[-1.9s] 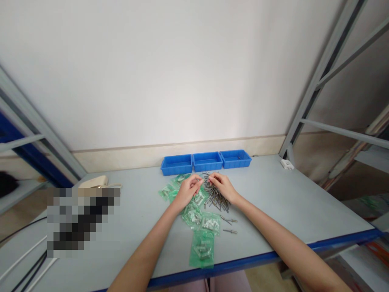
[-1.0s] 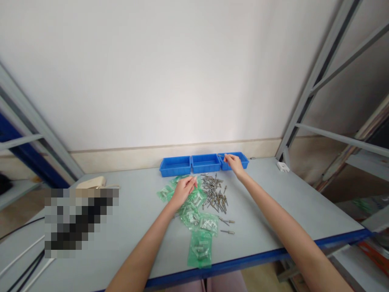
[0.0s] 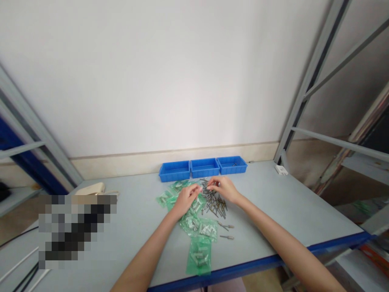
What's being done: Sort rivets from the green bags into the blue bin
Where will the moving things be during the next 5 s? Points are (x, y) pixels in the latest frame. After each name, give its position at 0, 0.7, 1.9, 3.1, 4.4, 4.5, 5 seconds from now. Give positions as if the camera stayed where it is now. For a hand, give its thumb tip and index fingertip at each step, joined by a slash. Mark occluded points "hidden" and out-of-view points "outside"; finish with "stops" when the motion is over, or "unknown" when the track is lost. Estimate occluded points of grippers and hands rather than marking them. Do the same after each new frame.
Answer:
small silver metal sleeve: (201, 187) (201, 188) (200, 187) (192, 182) (199, 187) stops
thin metal rivet: hidden hidden hidden (215, 187) (204, 186) stops
left hand: (202, 188)/(200, 196) (202, 189)/(204, 193) (201, 187)/(200, 194) (193, 182)/(194, 191) (201, 187)/(198, 194) stops
right hand: (208, 188)/(209, 188) (207, 187)/(207, 193) (207, 188)/(209, 196) (216, 189)/(216, 189) (207, 186)/(206, 191) stops

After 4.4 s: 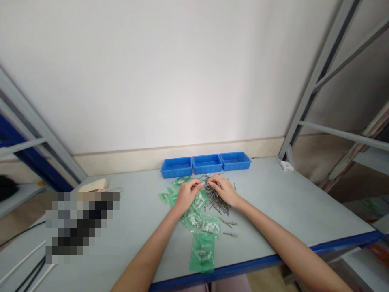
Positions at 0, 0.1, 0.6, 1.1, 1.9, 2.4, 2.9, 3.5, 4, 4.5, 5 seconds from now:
small silver metal sleeve: (201, 183) (201, 183) (201, 182) (202, 182) (190, 174) (196, 180) (200, 183) (200, 180) (199, 180) (199, 180) (195, 177)
thin metal rivet: hidden hidden hidden hidden (228, 182) (211, 180) (205, 183) (204, 181) (204, 180) (204, 180) (209, 172)
left hand: (203, 183)/(200, 190) (202, 182)/(200, 190) (203, 182)/(202, 188) (203, 182)/(202, 190) (191, 175)/(193, 185) (198, 181)/(198, 179) (201, 184)/(200, 187) (201, 182)/(199, 189) (200, 181)/(199, 189) (200, 181)/(197, 190) (197, 179)/(197, 188)
right hand: (209, 182)/(208, 187) (209, 182)/(208, 187) (208, 183)/(208, 188) (209, 183)/(209, 191) (231, 182)/(231, 180) (213, 180)/(213, 181) (205, 183)/(207, 189) (207, 180)/(207, 185) (206, 183)/(207, 190) (206, 182)/(208, 190) (214, 171)/(214, 177)

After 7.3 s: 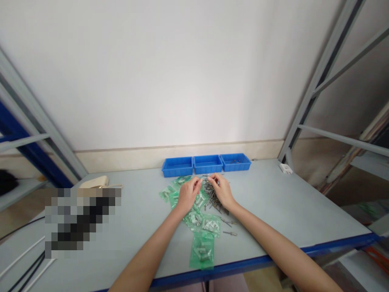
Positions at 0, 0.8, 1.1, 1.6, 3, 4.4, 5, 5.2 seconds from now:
thin metal rivet: (207, 178) (205, 178) (206, 179) (229, 157) hidden hidden hidden hidden
thin metal rivet: hidden hidden hidden hidden (208, 186) (207, 179) (213, 172) (231, 158)
right hand: (208, 178)/(209, 183) (208, 179)/(207, 186) (208, 179)/(210, 188) (228, 157)/(228, 165) (209, 186)/(209, 187) (209, 180)/(213, 188) (217, 171)/(217, 180) (233, 156)/(232, 165)

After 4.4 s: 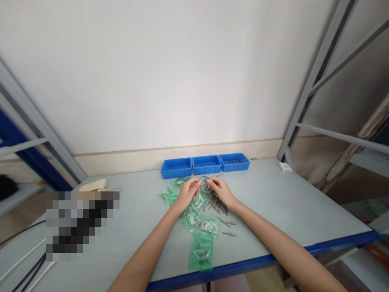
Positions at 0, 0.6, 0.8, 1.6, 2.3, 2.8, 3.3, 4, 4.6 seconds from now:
small silver metal sleeve: (200, 181) (197, 178) (194, 178) (197, 179) (201, 185) (201, 183) (201, 183) (193, 177) (193, 178)
thin metal rivet: (205, 180) (211, 173) (230, 159) hidden hidden hidden hidden hidden hidden
thin metal rivet: hidden hidden hidden (220, 176) (206, 184) (206, 183) (207, 182) (222, 158) hidden
left hand: (202, 181)/(201, 187) (199, 179)/(200, 185) (196, 179)/(198, 186) (198, 179)/(198, 188) (204, 184)/(202, 191) (204, 183)/(201, 193) (202, 182)/(199, 192) (194, 177)/(197, 185) (195, 177)/(197, 186)
right hand: (207, 181)/(211, 188) (215, 171)/(215, 181) (231, 157)/(231, 165) (223, 176)/(224, 177) (209, 184)/(209, 185) (209, 182)/(211, 191) (208, 182)/(210, 190) (223, 158)/(224, 165) (228, 201)/(226, 198)

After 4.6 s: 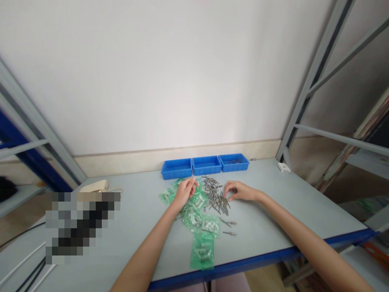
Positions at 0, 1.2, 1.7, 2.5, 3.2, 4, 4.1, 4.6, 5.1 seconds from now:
small silver metal sleeve: (194, 178) (201, 184) (202, 184) (200, 183) (194, 178) (197, 182) (197, 183) (205, 188) (205, 186)
thin metal rivet: (226, 198) (206, 185) (207, 183) (206, 183) (230, 161) hidden hidden hidden hidden
thin metal rivet: hidden hidden hidden hidden hidden (222, 188) (221, 188) (210, 190) (210, 186)
left hand: (195, 178)/(198, 187) (203, 185)/(202, 192) (203, 184)/(203, 192) (202, 183)/(200, 191) (195, 178)/(196, 189) (199, 181)/(199, 192) (199, 182)/(199, 192) (207, 188)/(205, 196) (207, 188)/(206, 193)
right hand: (228, 201)/(226, 198) (207, 184)/(207, 185) (209, 182)/(210, 190) (208, 184)/(208, 189) (231, 162)/(232, 166) (221, 189)/(222, 188) (221, 188)/(223, 188) (210, 190)/(211, 191) (211, 186)/(212, 191)

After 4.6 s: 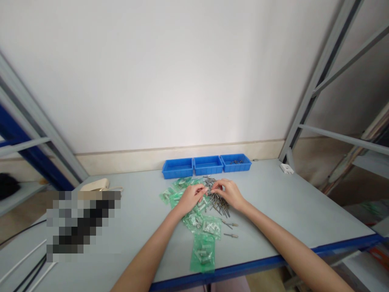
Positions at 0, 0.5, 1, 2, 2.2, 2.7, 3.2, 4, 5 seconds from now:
small silver metal sleeve: (207, 188) (206, 186) (205, 184) (197, 180) (196, 180) (200, 183) (203, 187) (203, 183) (200, 181)
thin metal rivet: (211, 190) (211, 187) (210, 185) (233, 156) hidden hidden hidden hidden hidden
thin metal rivet: hidden hidden hidden hidden hidden (220, 181) (208, 187) (208, 182) (211, 177)
left hand: (208, 189)/(206, 197) (208, 188)/(207, 194) (206, 185)/(207, 192) (198, 179)/(199, 191) (199, 179)/(199, 191) (201, 181)/(200, 193) (206, 186)/(202, 195) (205, 183)/(203, 192) (202, 180)/(199, 193)
right hand: (211, 190)/(212, 191) (212, 186)/(213, 192) (213, 185)/(213, 192) (233, 154)/(234, 162) (226, 167)/(228, 170) (221, 179)/(221, 180) (209, 186)/(209, 187) (210, 181)/(212, 191) (211, 178)/(213, 187)

